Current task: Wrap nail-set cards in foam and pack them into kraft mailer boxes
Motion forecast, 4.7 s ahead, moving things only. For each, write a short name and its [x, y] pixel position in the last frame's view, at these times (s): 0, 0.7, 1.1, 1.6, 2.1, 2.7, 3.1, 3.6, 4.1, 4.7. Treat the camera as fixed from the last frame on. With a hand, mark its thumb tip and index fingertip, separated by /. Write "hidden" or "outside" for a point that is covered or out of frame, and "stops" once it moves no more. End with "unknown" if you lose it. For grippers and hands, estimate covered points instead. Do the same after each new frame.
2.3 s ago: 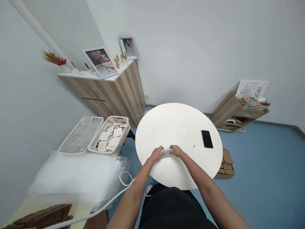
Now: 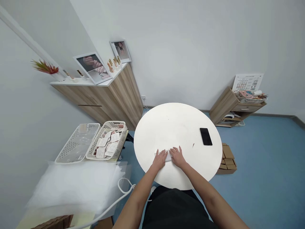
white foam-wrapped nail card packet: [168, 156] [169, 158] [168, 157] [165, 146] [172, 150] [168, 154] [165, 155] [168, 153] [169, 150] [168, 148]
left hand: [164, 162]/[169, 152] [166, 165]/[169, 155] [167, 161]/[167, 156] [165, 160]/[168, 149] [166, 159]/[171, 149] [170, 166]/[172, 153] [160, 162]/[159, 155] [165, 156]/[166, 155] [170, 157]/[172, 156] [172, 166]/[174, 155]
right hand: [173, 158]/[169, 152] [173, 161]/[170, 157] [172, 159]/[170, 155] [171, 146]/[169, 143] [178, 151]/[179, 146] [174, 152]/[174, 152] [174, 161]/[171, 157] [174, 164]/[171, 158] [176, 162]/[170, 157] [168, 149]/[164, 148]

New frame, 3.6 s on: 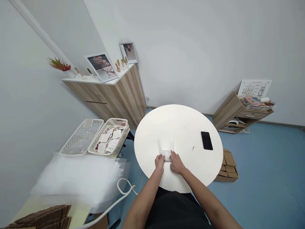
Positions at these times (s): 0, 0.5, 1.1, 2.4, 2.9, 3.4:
white foam-wrapped nail card packet: [166, 154] [168, 151] [167, 149] [169, 147] [168, 145] [168, 143]
left hand: [163, 156]/[164, 155] [168, 158]/[171, 157] [169, 167]/[172, 156] [167, 157]/[172, 152] [168, 143]/[171, 142] [162, 145]/[162, 139]
right hand: [172, 166]/[169, 159] [174, 164]/[169, 158] [167, 150]/[163, 148] [172, 146]/[169, 150] [173, 149]/[170, 144] [172, 147]/[167, 145]

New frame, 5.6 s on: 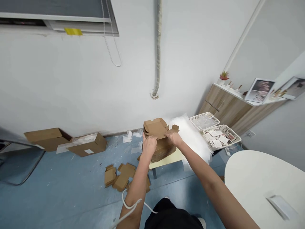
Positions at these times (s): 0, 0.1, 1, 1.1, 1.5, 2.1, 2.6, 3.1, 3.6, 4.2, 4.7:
white foam-wrapped nail card packet: [282, 207] [282, 207] [282, 207] [282, 207] [282, 207] [282, 207] [282, 207] [282, 207] [282, 207] [270, 192] hidden
kraft mailer box: [158, 129] [162, 126] [296, 216] outside outside outside outside outside outside outside outside
left hand: [156, 139]/[159, 141] [160, 135]/[163, 135] [275, 222]/outside [269, 228]/outside outside outside outside outside outside [278, 190]/[268, 181] unknown

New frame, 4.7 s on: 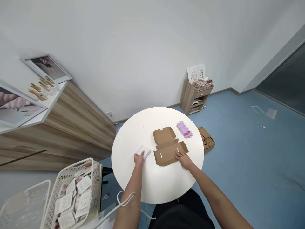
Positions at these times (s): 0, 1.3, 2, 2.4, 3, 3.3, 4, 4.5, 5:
right hand: [181, 160]/[174, 156] [173, 137]/[174, 135] [176, 143]/[174, 143] [177, 145]/[176, 145] [180, 150]/[179, 151] [180, 150]/[179, 151] [184, 156]/[184, 158] [185, 155]/[182, 151] [187, 149]/[186, 147]

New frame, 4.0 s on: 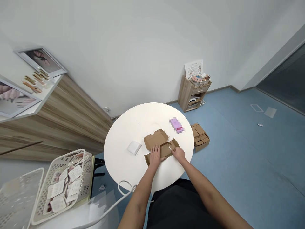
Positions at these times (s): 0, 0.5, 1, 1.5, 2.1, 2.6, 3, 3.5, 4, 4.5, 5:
left hand: [165, 157]/[160, 145] [163, 160]/[160, 146] [163, 161]/[161, 146] [164, 161]/[160, 145] [164, 161]/[160, 146] [163, 158]/[161, 143] [161, 155]/[161, 141] [152, 155]/[151, 155] [155, 156]/[156, 158] [152, 152]/[154, 150] [147, 157]/[146, 158]
right hand: [173, 151]/[173, 152] [174, 150]/[172, 146] [176, 144]/[175, 142] [171, 146]/[171, 149] [168, 149]/[171, 147] [171, 146]/[171, 145] [166, 154]/[162, 140] [169, 156]/[163, 139] stops

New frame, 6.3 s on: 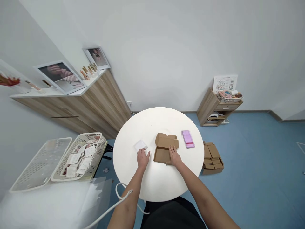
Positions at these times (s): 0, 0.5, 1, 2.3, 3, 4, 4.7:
white foam-wrapped nail card packet: [141, 146] [141, 147] [144, 145] [161, 158] hidden hidden hidden
kraft mailer box: [165, 149] [164, 148] [164, 148] [163, 152] [162, 162] [160, 160] [159, 157]
left hand: [149, 152]/[147, 150] [142, 147]/[138, 144] [145, 144]/[142, 144] unknown
right hand: [167, 166]/[169, 147] [165, 157]/[170, 146] [175, 159]/[181, 155] [174, 143]/[172, 140] [175, 175]/[170, 163] [170, 170]/[168, 162] [167, 156]/[168, 157]

